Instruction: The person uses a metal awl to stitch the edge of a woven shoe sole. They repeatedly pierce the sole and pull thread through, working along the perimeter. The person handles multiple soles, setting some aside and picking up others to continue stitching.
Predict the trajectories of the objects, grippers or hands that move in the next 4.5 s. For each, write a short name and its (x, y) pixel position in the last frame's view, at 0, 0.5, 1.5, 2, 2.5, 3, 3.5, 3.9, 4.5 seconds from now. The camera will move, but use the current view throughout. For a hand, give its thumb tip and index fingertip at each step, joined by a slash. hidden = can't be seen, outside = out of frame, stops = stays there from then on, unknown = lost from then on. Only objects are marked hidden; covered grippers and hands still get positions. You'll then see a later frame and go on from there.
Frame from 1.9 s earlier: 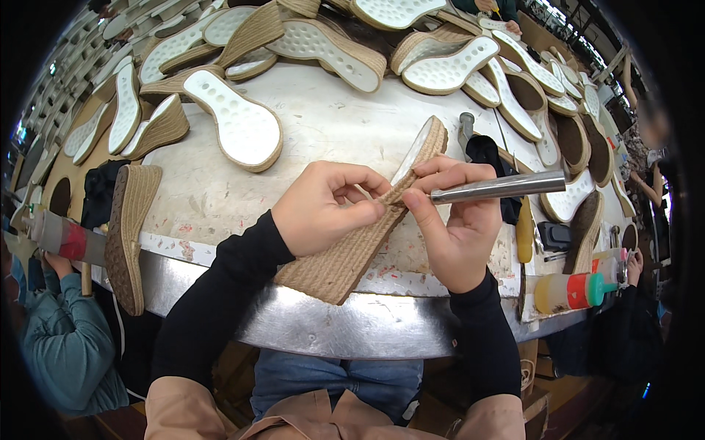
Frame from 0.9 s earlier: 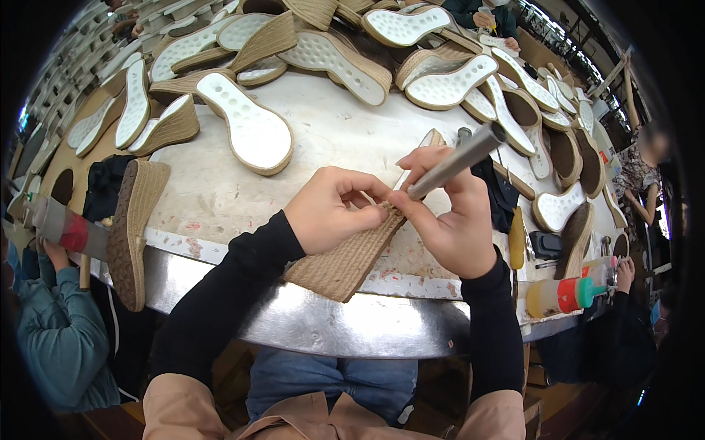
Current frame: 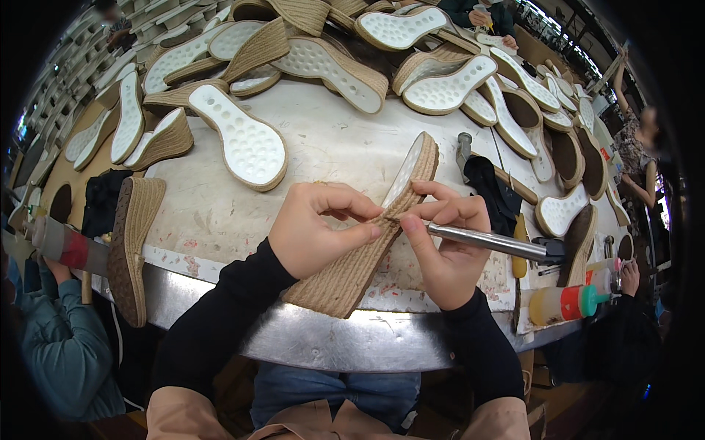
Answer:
metal awl: (476, 239) (487, 221) (483, 221) (472, 222) (468, 239) (477, 258) (427, 320) (475, 270) (441, 306)
left hand: (378, 234)/(374, 216) (376, 233)/(375, 215) (374, 216)/(372, 210) (370, 224)/(373, 211) stops
right hand: (405, 219)/(436, 219) (414, 218)/(446, 208) (412, 218)/(435, 211) (405, 215)/(425, 209) (398, 224)/(423, 223) (399, 226)/(426, 232) (383, 252)/(385, 258) (402, 234)/(417, 233) (388, 241)/(394, 250)

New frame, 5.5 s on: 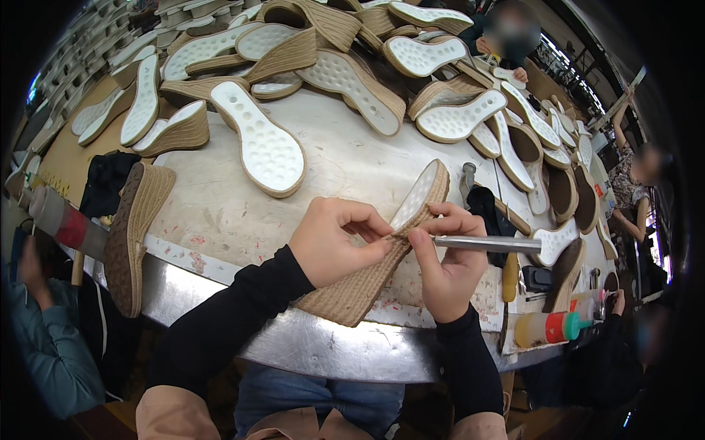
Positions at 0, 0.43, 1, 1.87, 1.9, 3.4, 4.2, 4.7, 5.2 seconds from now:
metal awl: (476, 243) (485, 227) (474, 231) (467, 263) (467, 264) (441, 183) (472, 222) (396, 198) (473, 223)
woven jute wedge sole: (381, 258) (382, 258) (381, 258) (378, 262) (378, 261) (367, 270) stops
left hand: (386, 246)/(385, 235) (387, 244)/(388, 232) (387, 245)/(385, 234) (384, 242)/(382, 238) (385, 242)/(382, 239) (387, 258)/(387, 249) (387, 256)/(394, 245) stops
right hand: (413, 232)/(433, 224) (422, 225)/(451, 212) (409, 225)/(437, 216) (404, 240)/(426, 243) (402, 243)/(425, 246) (393, 234)/(409, 217) (408, 237)/(424, 227) (385, 232)/(396, 223) (409, 241)/(426, 226)

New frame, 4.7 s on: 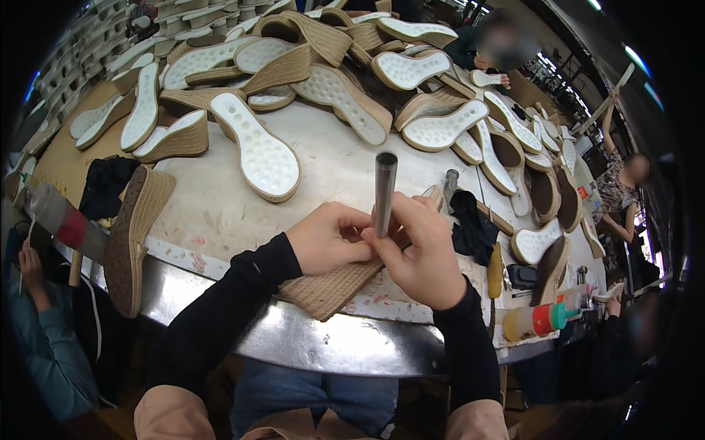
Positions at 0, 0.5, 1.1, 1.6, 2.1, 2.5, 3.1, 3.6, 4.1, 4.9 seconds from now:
metal awl: (383, 200) (455, 222) (471, 232) (466, 243) (467, 240) (463, 240) (461, 249) (459, 247) (469, 231) (456, 234)
right hand: (374, 231)/(384, 223) (396, 240)/(412, 225) (406, 238)/(424, 229) (404, 247)/(426, 234) (408, 246)/(430, 233) (407, 242)/(429, 234) (401, 249)/(421, 241) (398, 245)/(418, 238) (409, 238)/(432, 226) (394, 239)/(423, 228)

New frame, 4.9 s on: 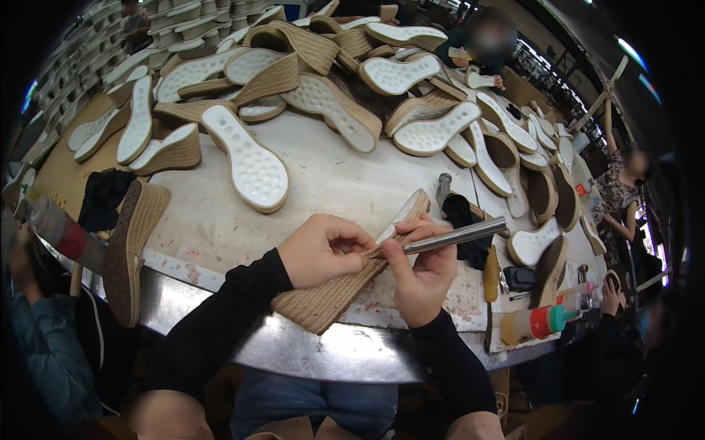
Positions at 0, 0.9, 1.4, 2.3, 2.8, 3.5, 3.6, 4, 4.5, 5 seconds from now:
metal awl: (446, 239) (464, 223) (463, 233) (450, 195) (450, 193) (452, 212) (447, 195) (454, 184) (451, 197) (457, 201)
left hand: (366, 262)/(370, 254) (353, 243)/(359, 234) (376, 253)/(383, 229) (379, 250)/(394, 225) (377, 251)/(393, 226) (382, 248)/(393, 226) stops
right hand: (383, 246)/(412, 234) (442, 212)/(446, 214) (408, 236)/(427, 223) (400, 225)/(414, 209) (402, 223)/(424, 194) (397, 235)/(419, 211) (395, 230)/(414, 205) (410, 216)/(426, 196) (402, 226)/(416, 209) (408, 227)/(421, 206)

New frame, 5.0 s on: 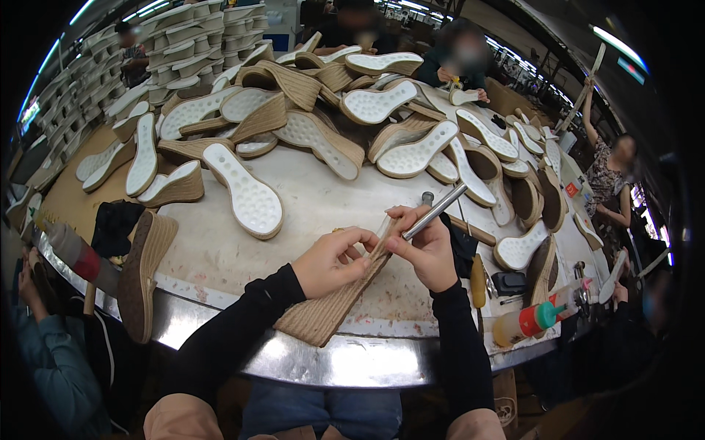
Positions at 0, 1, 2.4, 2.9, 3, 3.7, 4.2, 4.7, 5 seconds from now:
metal awl: (431, 216) (452, 228) (454, 225) (434, 226) (433, 228) (436, 228) (436, 228) (445, 231) (443, 229)
woven jute wedge sole: (344, 291) (345, 288) (344, 289) (344, 283) (342, 284) (308, 265) (349, 291) (332, 283) (336, 282)
left hand: (369, 262)/(375, 244) (349, 280)/(353, 262) (360, 284)/(364, 260) (307, 328)/(302, 262) (302, 346)/(284, 269) (303, 309)/(247, 221) (386, 312)/(410, 256) (298, 212)/(293, 204) (300, 219)/(294, 212)
right hand: (387, 243)/(399, 223) (401, 242)/(421, 229) (430, 224)/(436, 222) (405, 228)/(415, 225) (404, 229)/(413, 226) (407, 223)/(417, 224) (411, 220)/(417, 223) (420, 227)/(427, 227) (417, 229)/(424, 228)

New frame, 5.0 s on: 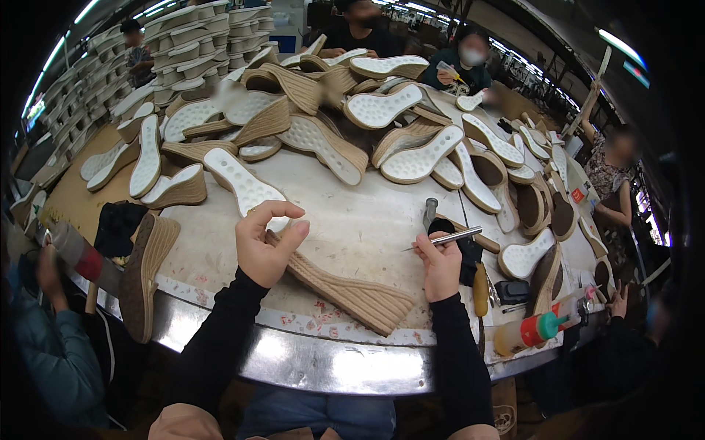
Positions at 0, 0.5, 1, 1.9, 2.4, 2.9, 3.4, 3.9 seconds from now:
metal awl: (448, 238) (462, 245) (425, 289) (457, 251) (457, 255) (469, 276) (462, 327) (461, 326)
woven jute wedge sole: (337, 289) (345, 292) (340, 293) (347, 288) (350, 286) (363, 269) stops
white-topped wedge sole: (243, 185) (243, 185) (243, 185) (243, 185) (252, 185) (267, 183) stops
left hand: (303, 226)/(296, 218) (309, 236)/(305, 227) (342, 299)/(336, 281) (303, 232)/(298, 207) (322, 250)/(310, 218) (388, 316)/(397, 271) (399, 310)/(396, 276) (398, 311)/(397, 275)
right hand: (421, 237)/(429, 236) (420, 244)/(438, 239) (370, 288)/(387, 285) (426, 234)/(426, 232) (435, 235)/(434, 227) (433, 255)/(439, 252) (413, 312)/(428, 309) (413, 309)/(426, 307)

